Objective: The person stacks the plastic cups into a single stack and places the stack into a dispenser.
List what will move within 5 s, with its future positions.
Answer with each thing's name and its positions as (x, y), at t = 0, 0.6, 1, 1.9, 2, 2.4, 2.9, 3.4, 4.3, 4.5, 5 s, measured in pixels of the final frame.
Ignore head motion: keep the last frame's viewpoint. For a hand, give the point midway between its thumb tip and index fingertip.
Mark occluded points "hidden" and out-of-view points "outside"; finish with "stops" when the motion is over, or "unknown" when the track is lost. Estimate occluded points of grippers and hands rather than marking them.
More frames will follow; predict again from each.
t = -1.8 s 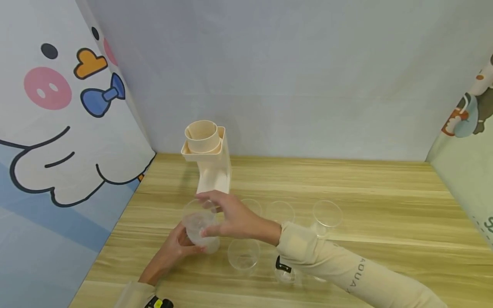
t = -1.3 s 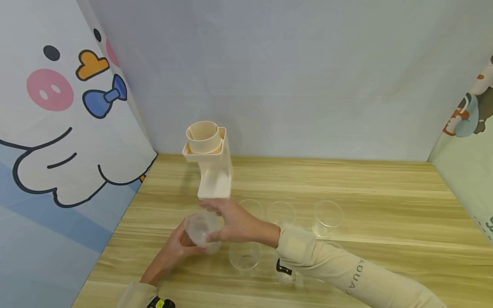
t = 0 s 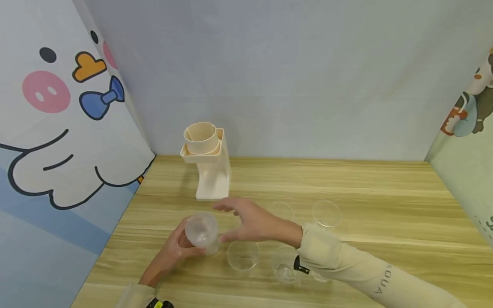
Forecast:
right hand: (216, 219) (225, 220) (232, 221) (252, 226) (257, 228) (268, 232) (282, 237) (294, 238) (320, 249) (322, 250) (323, 253)

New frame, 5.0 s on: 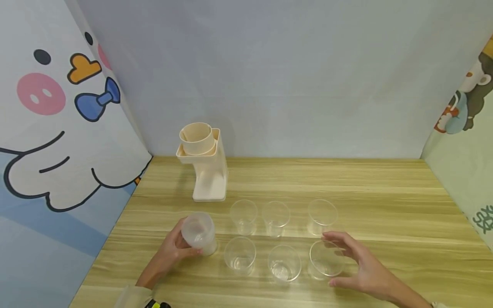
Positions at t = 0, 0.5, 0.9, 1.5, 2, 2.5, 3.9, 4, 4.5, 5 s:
clear plastic cup: (325, 260) (325, 260) (324, 259) (323, 255) (325, 253) (327, 250) (310, 237) (308, 236) (291, 229) (284, 229)
right hand: (318, 251) (318, 252) (315, 253) (315, 250) (317, 246) (318, 243) (303, 231) (302, 229) (287, 224) (280, 222)

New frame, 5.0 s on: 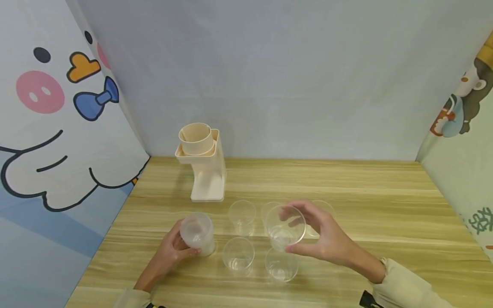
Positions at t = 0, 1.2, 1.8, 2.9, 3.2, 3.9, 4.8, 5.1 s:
clear plastic cup: (284, 228) (265, 225) (255, 221) (234, 215) (231, 214) (218, 212) (199, 208) (194, 209)
right hand: (279, 222) (260, 221) (251, 216) (232, 211) (229, 210) (217, 208) (201, 201) (194, 200)

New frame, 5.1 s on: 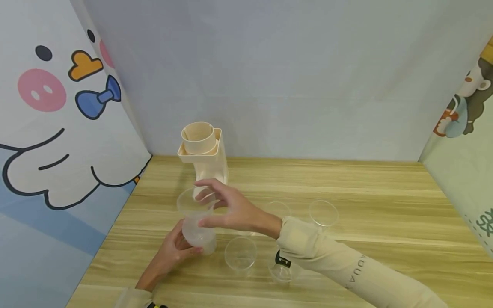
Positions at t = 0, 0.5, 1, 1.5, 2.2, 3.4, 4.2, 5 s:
clear plastic cup: (196, 209) (194, 212) (197, 218) (198, 221) (199, 229) stops
right hand: (197, 200) (194, 204) (196, 210) (197, 213) (200, 217) (210, 213) (227, 209) (248, 208)

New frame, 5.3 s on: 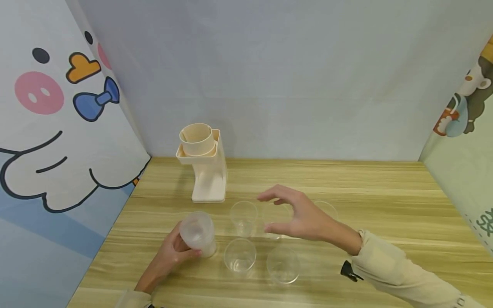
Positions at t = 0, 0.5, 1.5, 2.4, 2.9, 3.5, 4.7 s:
right hand: (256, 211) (270, 209) (290, 208) (307, 206) (313, 206) (315, 211) (313, 212)

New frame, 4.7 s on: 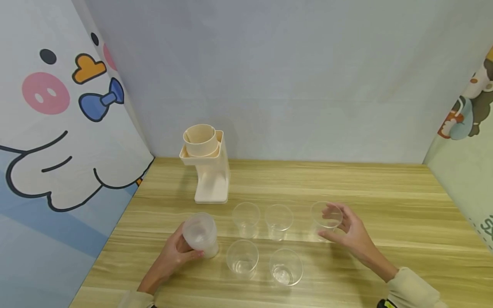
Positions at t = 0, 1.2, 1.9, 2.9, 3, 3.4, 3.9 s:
clear plastic cup: (325, 219) (322, 215) (315, 213) (303, 213) (301, 212) (294, 211) (284, 213)
right hand: (316, 214) (314, 211) (307, 210) (296, 209) (294, 208) (287, 207) (278, 208)

